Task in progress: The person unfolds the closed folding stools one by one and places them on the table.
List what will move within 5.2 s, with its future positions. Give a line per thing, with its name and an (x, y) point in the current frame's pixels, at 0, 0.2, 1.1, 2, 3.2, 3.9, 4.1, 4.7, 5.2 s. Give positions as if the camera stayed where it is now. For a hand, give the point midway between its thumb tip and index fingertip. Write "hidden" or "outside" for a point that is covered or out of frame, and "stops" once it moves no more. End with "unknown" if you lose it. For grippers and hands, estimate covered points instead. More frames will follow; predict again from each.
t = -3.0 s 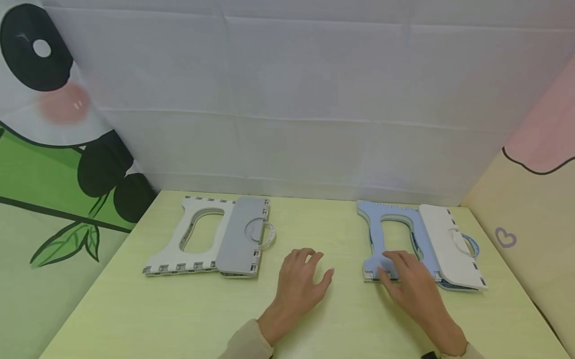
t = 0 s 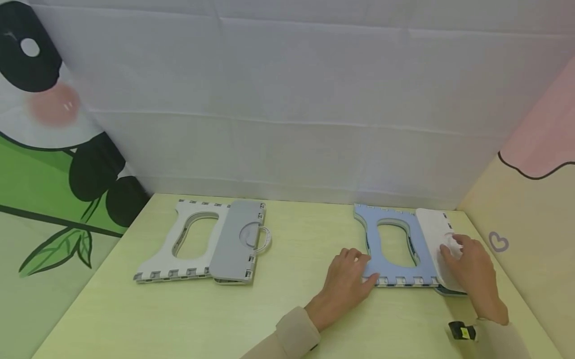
left hand: (365, 265) (368, 265) (385, 269) (397, 275) (399, 280) (395, 275) (394, 276) (386, 278) (384, 278)
right hand: (439, 244) (441, 243) (460, 243) (463, 246) (461, 245) (462, 250) (461, 250) (454, 250) (450, 250)

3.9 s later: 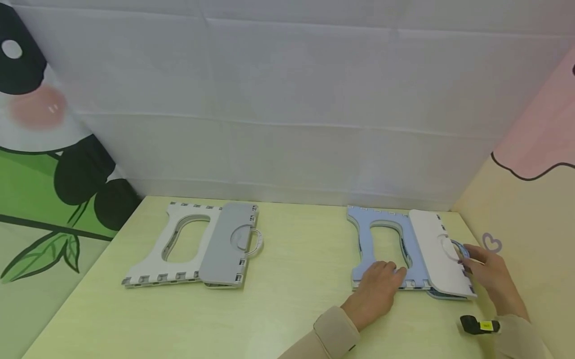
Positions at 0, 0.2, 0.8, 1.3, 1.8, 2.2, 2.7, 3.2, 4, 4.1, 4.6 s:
blue and white folding stool: (416, 251) (415, 251) (410, 253) (407, 253) (407, 255) (406, 255) (402, 256) (399, 260) (396, 263) stops
left hand: (387, 278) (386, 279) (378, 281) (376, 281) (375, 282) (375, 284) (371, 286) (373, 286) (367, 294) stops
right hand: (455, 252) (454, 251) (447, 251) (443, 252) (443, 253) (442, 253) (437, 253) stops

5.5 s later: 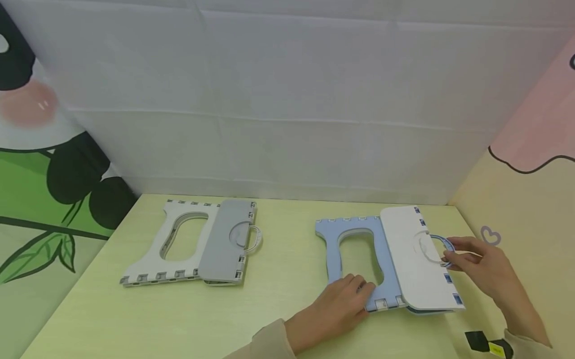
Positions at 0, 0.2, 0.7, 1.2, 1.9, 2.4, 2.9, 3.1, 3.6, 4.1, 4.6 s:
blue and white folding stool: (393, 260) (392, 260) (391, 260) (393, 260) (395, 258) (395, 255) (396, 253) (396, 251) (397, 249) stops
right hand: (436, 246) (436, 245) (438, 244) (440, 240) (446, 232) (447, 229) (447, 224) (446, 224) (445, 220) (441, 214) (437, 210)

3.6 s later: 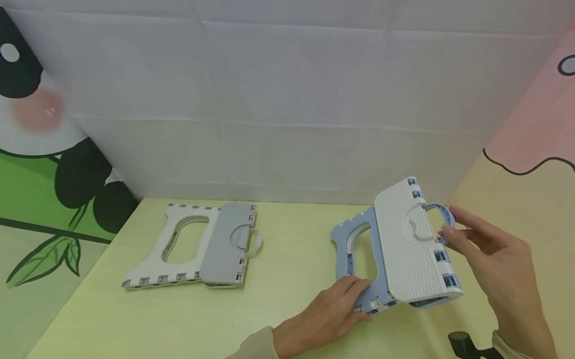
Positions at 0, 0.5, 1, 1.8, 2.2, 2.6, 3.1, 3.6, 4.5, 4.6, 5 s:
left hand: (363, 300) (365, 298) (367, 296) (369, 298) stops
right hand: (437, 221) (434, 215) (429, 211) (423, 209) (420, 207) (416, 206) (413, 205) (408, 203) (402, 207) (403, 208) (406, 213)

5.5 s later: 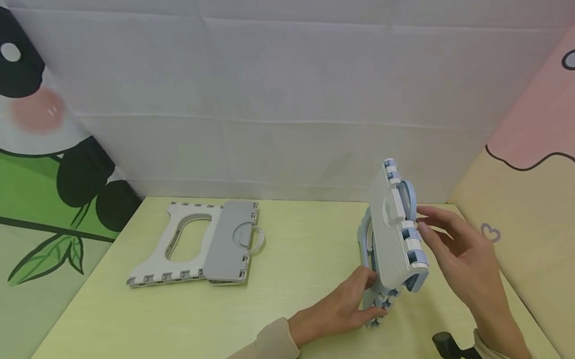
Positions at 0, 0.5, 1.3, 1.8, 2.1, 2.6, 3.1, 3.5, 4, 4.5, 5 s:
right hand: (410, 221) (409, 231) (406, 248) (405, 254) (402, 259) (398, 267) (393, 277) (387, 284) (383, 283) (381, 286) (377, 284)

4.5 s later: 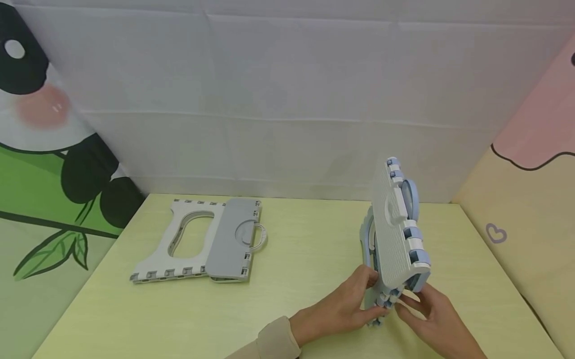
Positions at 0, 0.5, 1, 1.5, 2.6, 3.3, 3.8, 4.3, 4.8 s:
left hand: (377, 294) (376, 295) (375, 294) (373, 294) (370, 293) (366, 292) (365, 290) (361, 290) (359, 288)
right hand: (382, 285) (378, 283) (378, 283) (377, 284) (387, 285) (391, 283) (395, 281) (399, 280) (404, 277)

